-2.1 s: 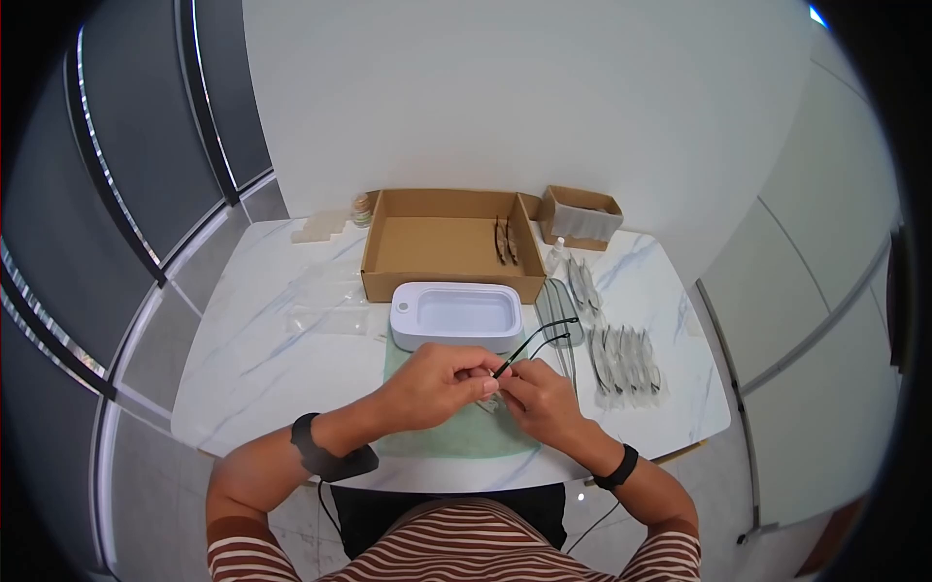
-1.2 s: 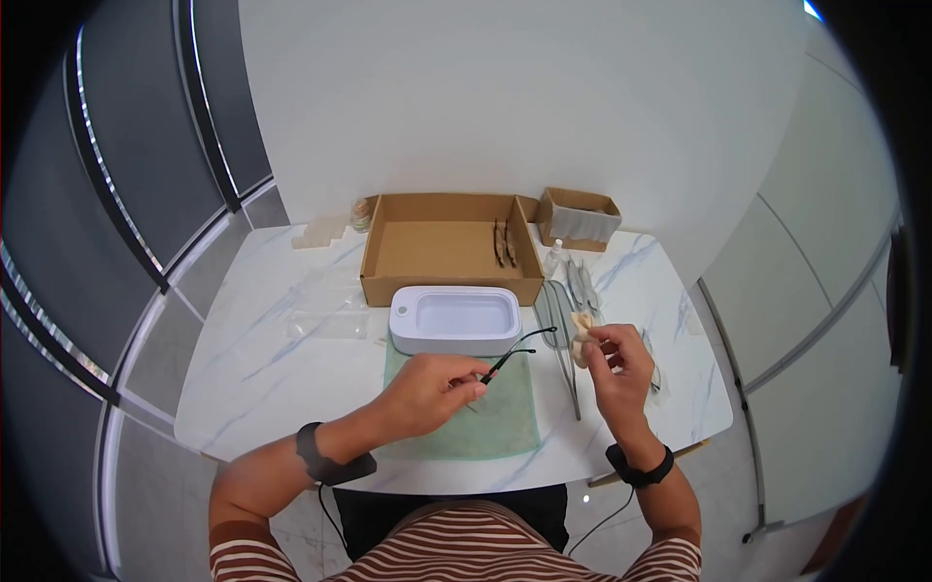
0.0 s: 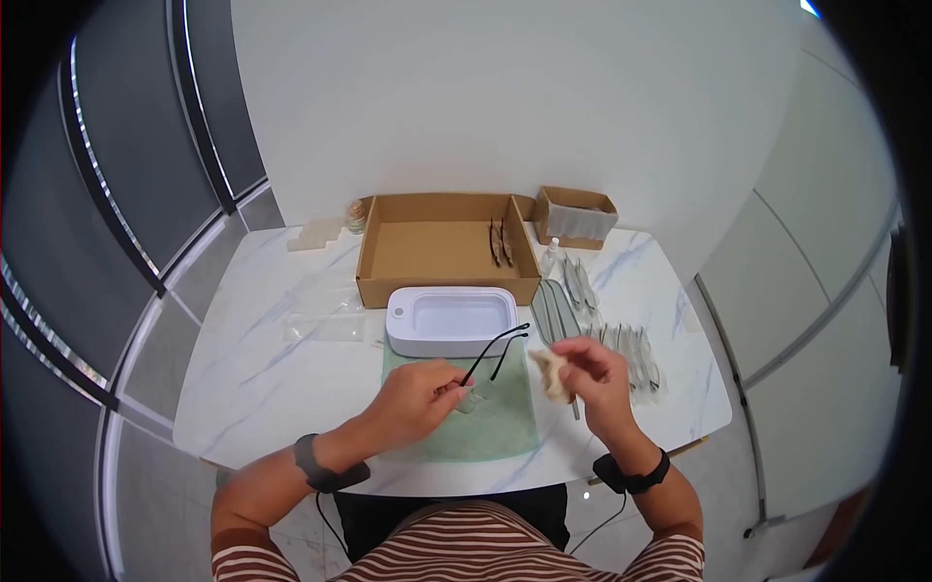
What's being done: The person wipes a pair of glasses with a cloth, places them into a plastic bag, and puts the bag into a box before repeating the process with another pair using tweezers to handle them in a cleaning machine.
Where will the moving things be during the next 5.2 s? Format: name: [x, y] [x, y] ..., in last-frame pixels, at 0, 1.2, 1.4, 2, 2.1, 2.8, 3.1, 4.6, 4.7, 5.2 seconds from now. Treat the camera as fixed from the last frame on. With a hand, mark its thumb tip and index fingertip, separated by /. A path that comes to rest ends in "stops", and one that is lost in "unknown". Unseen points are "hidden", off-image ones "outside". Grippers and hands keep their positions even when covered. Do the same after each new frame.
black-framed glasses: [478, 370] [472, 396] [469, 396] [469, 400] [467, 400] [467, 398] [473, 394] [481, 369] [477, 368] [473, 384]
beige wiping cloth: [552, 374] [483, 372] [473, 387] [461, 414] [458, 419] [509, 419] hidden [465, 407] [458, 416] [488, 344]
left hand: [458, 393]/[466, 384] [440, 422]/[444, 416] [437, 421]/[443, 413] [439, 425]/[439, 417] [437, 423]/[438, 416] [442, 395]/[444, 392] [466, 385]/[464, 379] [479, 373]/[486, 383] [478, 370]/[485, 379] [478, 380]/[483, 389]
right hand: [561, 367]/[555, 343] [498, 401]/[478, 379] [489, 409]/[469, 392] [462, 440]/[447, 424] [471, 432]/[460, 417] [513, 421]/[501, 385] [504, 424]/[485, 390] [493, 430]/[470, 415] [489, 442]/[463, 426] [510, 347]/[499, 332]

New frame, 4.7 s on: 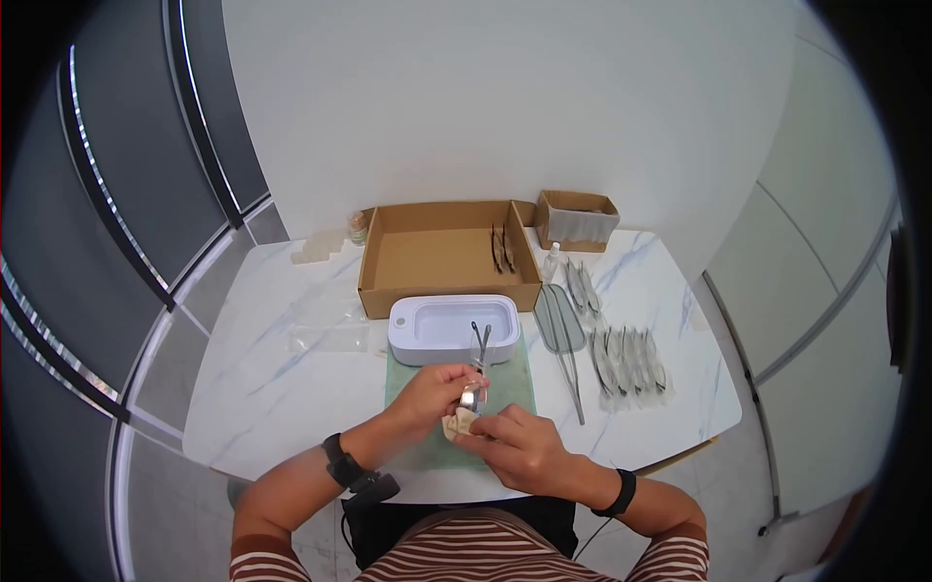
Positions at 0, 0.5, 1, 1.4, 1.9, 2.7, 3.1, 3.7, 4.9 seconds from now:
black-framed glasses: [478, 375] [473, 391] [477, 385] [450, 331] [468, 229] [483, 256] [485, 253] stops
beige wiping cloth: [459, 423] [487, 352] [481, 356] [479, 411] [490, 409] stops
left hand: [478, 378]/[486, 386] [478, 388]/[484, 396] [476, 378]/[486, 386] [444, 327]/[448, 337] [464, 232]/[459, 238] [473, 250]/[464, 257] [484, 258]/[477, 263] [484, 251]/[475, 257] [606, 268]/[604, 289]
right hand: [489, 449]/[462, 434] [508, 355]/[495, 340] [501, 377]/[492, 363] [500, 420]/[487, 411] [527, 259]/[518, 257] [507, 236]/[505, 233] [508, 241]/[508, 239] [514, 238]/[512, 237] [597, 296]/[604, 297]

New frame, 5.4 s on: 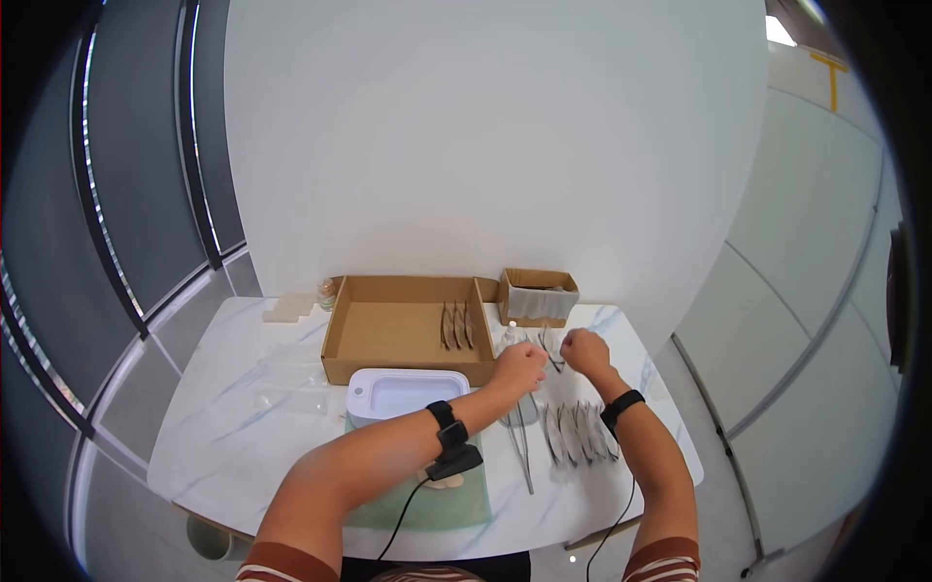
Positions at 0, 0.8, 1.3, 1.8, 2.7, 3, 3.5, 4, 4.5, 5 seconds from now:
black-framed glasses: [552, 349] [428, 415] [394, 378] [365, 342] [381, 349] [386, 345] [429, 365] [413, 393] [417, 403] [417, 403]
clear plastic bag: [552, 351] [425, 406] [396, 369] [371, 334] [376, 341] [374, 336] [275, 322] [265, 368] [288, 413] [262, 393]
left hand: [545, 355]/[546, 360] [391, 381]/[397, 390] unknown
right hand: [565, 349]/[567, 350] [460, 407]/[460, 408] [457, 342]/[456, 337] [429, 359]/[424, 350] [426, 365]/[424, 352] [434, 361]/[432, 354] [472, 365]/[472, 357] [456, 386]/[456, 372] [424, 359]/[421, 351] [440, 351]/[437, 343]

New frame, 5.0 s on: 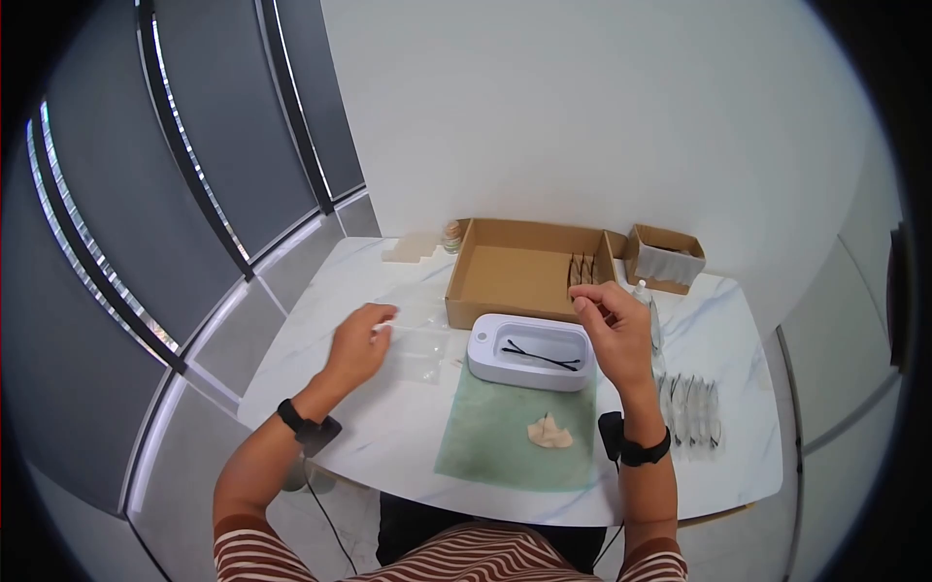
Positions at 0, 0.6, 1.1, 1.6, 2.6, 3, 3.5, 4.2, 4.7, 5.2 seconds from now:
long metal tweezers: [613, 390] [613, 390] [613, 390] [613, 390] [643, 365] [631, 333] [595, 340] [600, 328] [599, 348] [592, 357]
left hand: [389, 332]/[393, 311] [475, 370]/[487, 331] [478, 367]/[486, 333] [430, 256]/[409, 290] [462, 263]/[439, 283] [505, 360]/[508, 312] [495, 363]/[492, 318] stops
right hand: [580, 302]/[577, 293] [619, 293]/[616, 276] [612, 298]/[609, 278] [665, 344]/[665, 322] [651, 385]/[667, 345] [654, 367]/[650, 339] [611, 364]/[609, 344] [617, 350]/[615, 330] [616, 368]/[611, 349] [607, 376]/[604, 357]

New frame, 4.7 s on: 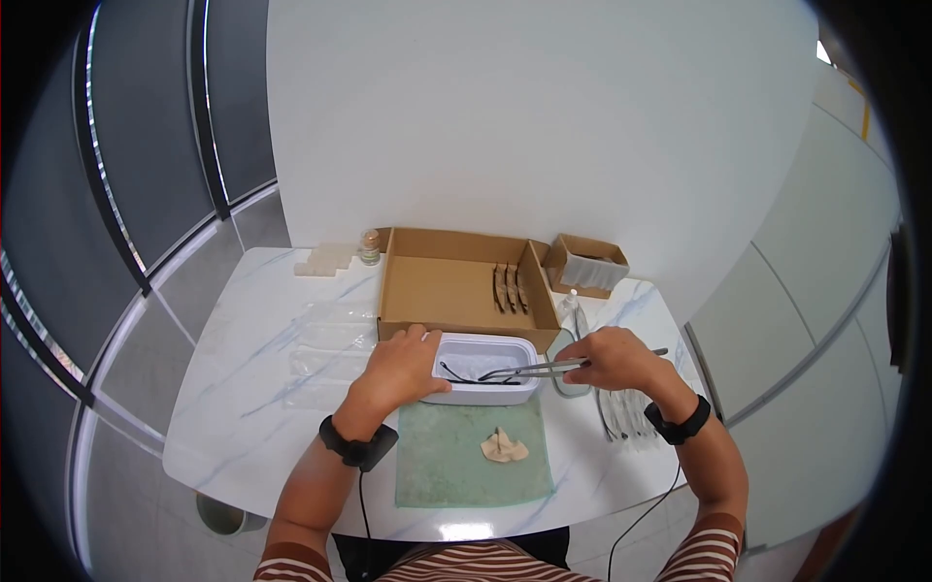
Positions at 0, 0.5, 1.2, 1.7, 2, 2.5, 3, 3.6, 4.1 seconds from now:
black-framed glasses: [479, 377] [478, 373] [481, 365] [477, 370] [481, 375] [481, 372] [481, 358] stops
right hand: [571, 379]/[562, 361] [560, 387]/[554, 369] [568, 372]/[565, 351] [570, 373]/[565, 355] [569, 380]/[562, 362] [561, 391]/[555, 373] [552, 384]/[549, 362] [575, 391]/[569, 375] [566, 382]/[562, 365]

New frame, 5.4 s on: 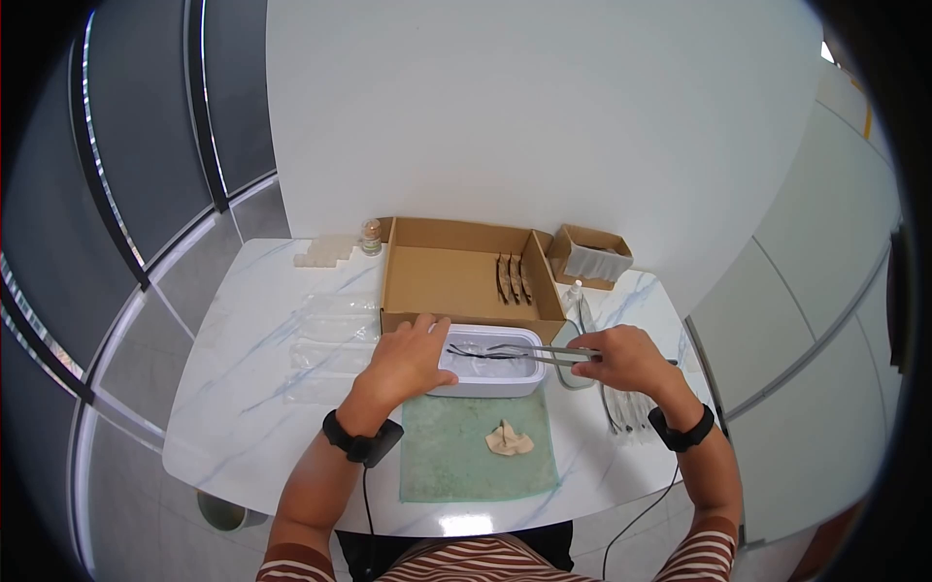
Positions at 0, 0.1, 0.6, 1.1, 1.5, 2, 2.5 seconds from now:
long metal tweezers: [575, 355] [577, 351] [574, 341] [569, 344] [567, 344] [564, 338] [556, 334]
right hand: [577, 371]/[575, 354] [578, 367]/[576, 349] [576, 357]/[571, 336] [572, 359]/[565, 338] [570, 360]/[564, 338] [567, 354]/[559, 332] [558, 348]/[548, 330]

